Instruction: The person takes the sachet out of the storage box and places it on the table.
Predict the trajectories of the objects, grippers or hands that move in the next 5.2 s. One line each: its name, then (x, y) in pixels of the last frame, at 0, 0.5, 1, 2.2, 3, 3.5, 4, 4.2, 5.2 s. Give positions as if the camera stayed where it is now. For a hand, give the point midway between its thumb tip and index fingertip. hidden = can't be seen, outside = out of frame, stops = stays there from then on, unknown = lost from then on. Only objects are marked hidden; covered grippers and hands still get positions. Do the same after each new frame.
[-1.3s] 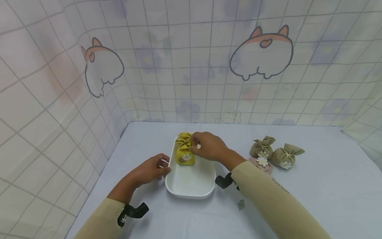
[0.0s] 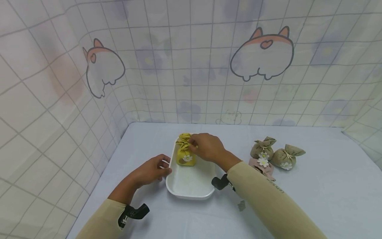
yellow cloth sachet with white flower: (186, 155) (190, 155) (194, 150) (224, 141) (241, 143) (252, 145) (262, 146) (264, 147) (280, 153)
right hand: (189, 145) (190, 142) (196, 138) (226, 129) (244, 132) (256, 134) (268, 135) (272, 135) (289, 142)

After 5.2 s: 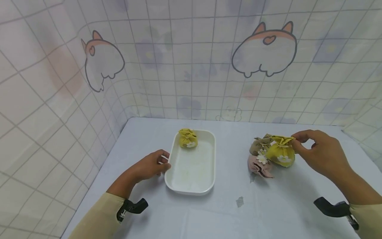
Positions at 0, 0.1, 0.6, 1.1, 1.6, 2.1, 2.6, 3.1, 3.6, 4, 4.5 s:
yellow cloth sachet with white flower: (281, 152) (282, 152) (289, 156) (285, 169) stops
right hand: (289, 140) (289, 142) (297, 147) (296, 145) (277, 140) (264, 134) (249, 132) (235, 132) (226, 131) (220, 131) (210, 132)

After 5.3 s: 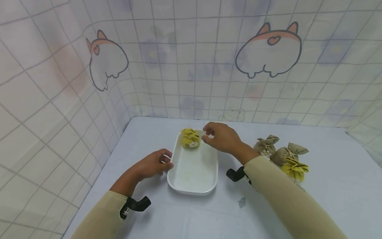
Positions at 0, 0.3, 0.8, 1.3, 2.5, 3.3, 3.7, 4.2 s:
yellow cloth sachet with white flower: (190, 138) (190, 138) (190, 138) (190, 138) (199, 146) (210, 135) (221, 134) (234, 134)
right hand: (203, 134) (202, 134) (198, 135) (196, 136) (202, 135) (215, 126) (226, 124) (240, 126)

